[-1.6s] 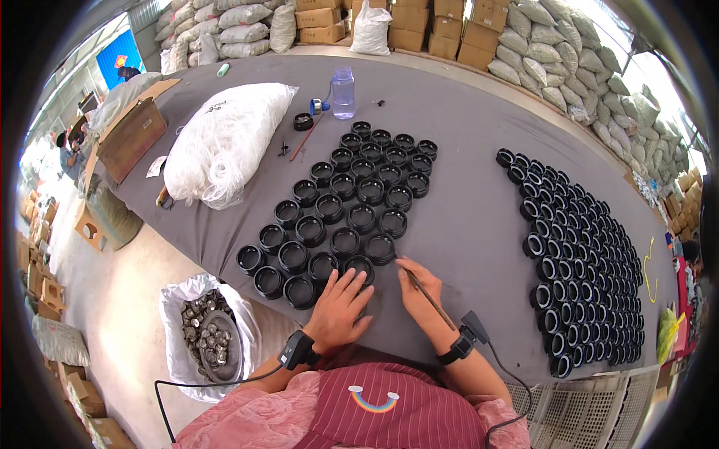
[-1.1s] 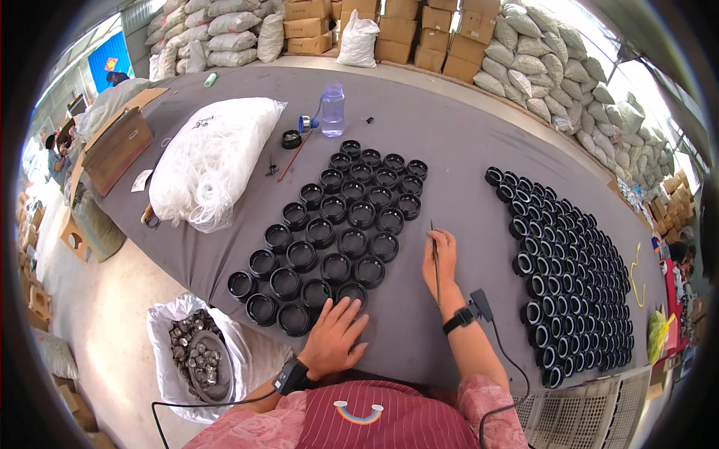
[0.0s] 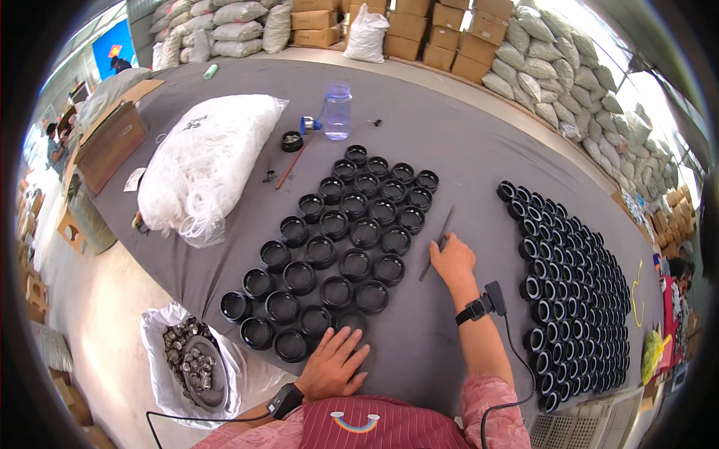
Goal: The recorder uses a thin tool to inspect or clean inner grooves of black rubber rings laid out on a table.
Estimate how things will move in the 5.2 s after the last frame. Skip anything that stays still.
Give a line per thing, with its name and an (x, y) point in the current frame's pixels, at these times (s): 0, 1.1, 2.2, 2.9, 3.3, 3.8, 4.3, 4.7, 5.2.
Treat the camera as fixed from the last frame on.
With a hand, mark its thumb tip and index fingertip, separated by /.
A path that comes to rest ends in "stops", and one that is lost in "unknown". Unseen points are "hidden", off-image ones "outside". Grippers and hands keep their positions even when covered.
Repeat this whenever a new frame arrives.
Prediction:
thin metal file tool: (437, 242) (427, 224) (416, 241) (423, 212) (420, 240) (411, 281) (495, 385) (531, 382) (545, 357)
thin white gasket ring: hidden hidden hidden hidden hidden hidden hidden (545, 365) (504, 375)
right hand: (439, 243)/(449, 237) (426, 223)/(431, 220) (413, 245)/(421, 236) (422, 220)/(426, 216) (422, 241)/(425, 235) (414, 289)/(420, 276) (491, 388)/(486, 376) (519, 383)/(514, 384) (533, 356)/(532, 359)

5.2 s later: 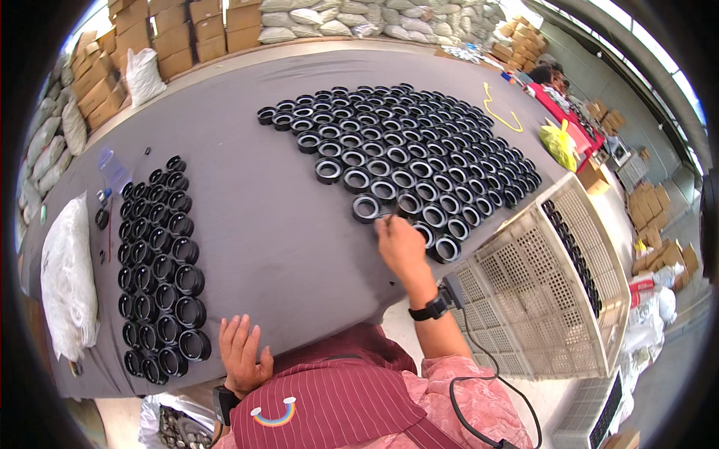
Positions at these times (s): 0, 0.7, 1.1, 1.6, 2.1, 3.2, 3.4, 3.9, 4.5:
thin metal file tool: (395, 216) (342, 276) (351, 288) (346, 308) (333, 286) (307, 289) (267, 304) (245, 306) (253, 296)
black ring cap: (389, 223) (286, 316) (288, 314) (290, 312) (275, 314) hidden hidden hidden hidden
thin white gasket ring: (348, 262) (291, 315) (292, 314) (297, 313) hidden hidden hidden (314, 435) hidden
left hand: (262, 350)/(254, 328) (296, 338)/(281, 314) (295, 339)/(290, 329) (293, 336)/(288, 322) (299, 333)/(272, 298) (246, 411)/(239, 408) (258, 422)/(252, 419) (328, 430)/(333, 430) (272, 427)/(274, 426)
right hand: (378, 223)/(385, 227) (304, 296)/(301, 301) (308, 315)/(310, 319) (296, 310)/(296, 309) (311, 296)/(311, 304) (290, 298)/(286, 303) (255, 319)/(251, 321) (240, 319)/(242, 322) (238, 295)/(235, 295)

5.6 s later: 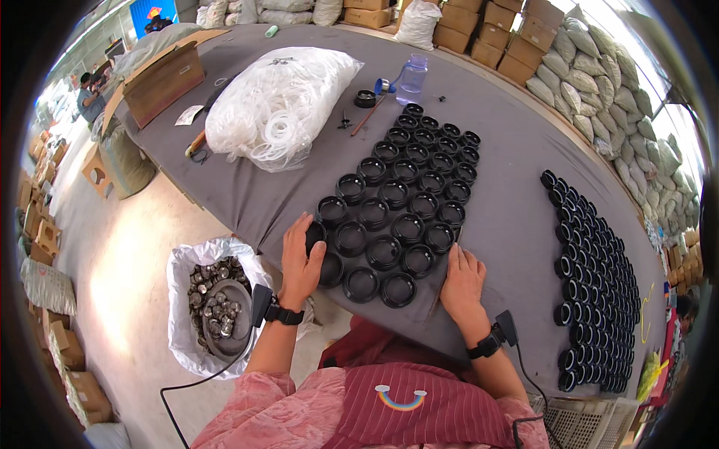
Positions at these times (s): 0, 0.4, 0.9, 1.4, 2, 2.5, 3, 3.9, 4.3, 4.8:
thin metal file tool: (448, 269) (436, 282) (439, 277) (434, 275) (456, 282) (435, 294) (465, 249) (536, 300) (560, 318) hidden
left hand: (322, 243)/(309, 217) (327, 259)/(307, 224) (364, 305)/(332, 236) (360, 302)/(335, 243) (357, 298)/(332, 243) (356, 297)/(330, 243) (355, 296)/(328, 244) (324, 314)/(302, 260) (317, 407)/(302, 392) (355, 424)/(344, 419)
right hand: (451, 272)/(457, 245) (442, 282)/(455, 259) (433, 284)/(443, 260) (431, 279)/(440, 257) (452, 292)/(464, 270) (444, 326)/(444, 307) (466, 277)/(471, 261) (537, 299)/(540, 287) (570, 313)/(570, 308) (556, 286)/(552, 295)

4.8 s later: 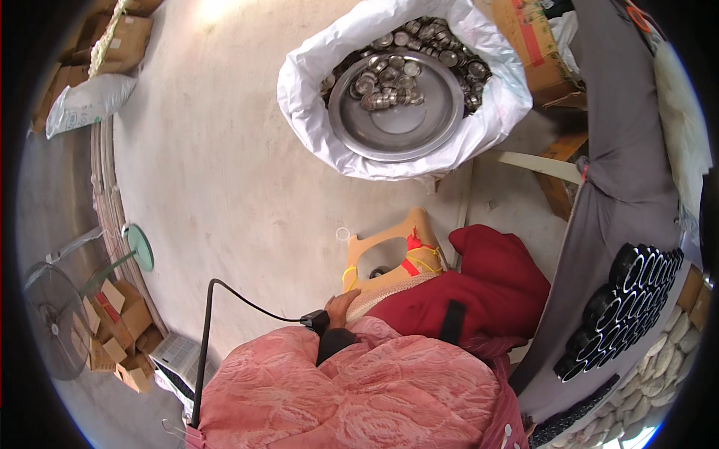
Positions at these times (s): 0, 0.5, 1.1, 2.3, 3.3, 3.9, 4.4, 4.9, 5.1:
thin metal file tool: hidden hidden (298, 385) (312, 287) (427, 317) (415, 333) (429, 364) (442, 366) (432, 360)
thin white gasket ring: (343, 233) (343, 233) (343, 233) (343, 233) (343, 233) (343, 233) (349, 230) (358, 290) (361, 311)
right hand: (539, 423)/(531, 419) (521, 431)/(518, 428) (328, 383)/(330, 379) (320, 295)/(326, 282) (408, 323)/(418, 319) (406, 323)/(405, 339) (412, 355)/(420, 349) (418, 362)/(442, 344) (414, 356)/(432, 344)

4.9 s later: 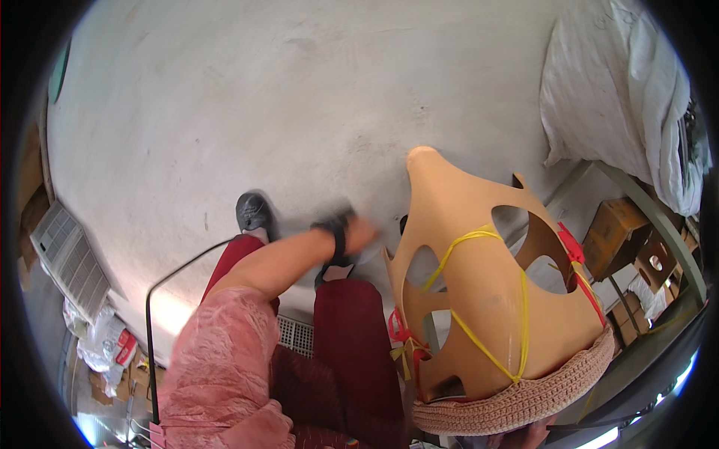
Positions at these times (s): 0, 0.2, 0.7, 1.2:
thin metal file tool: (579, 425) (583, 423) (567, 389) (545, 349)
black ring cap: (403, 223) (403, 223) (406, 216) (246, 311)
thin white gasket ring: (364, 235) (348, 268) hidden hidden
left hand: (370, 236)/(368, 232) (347, 264)/(354, 263) (404, 226)/(404, 222) (254, 303)/(252, 292)
right hand: (529, 417)/(542, 388) (531, 412)/(538, 388) (541, 412)/(530, 400) (519, 362)/(488, 375)

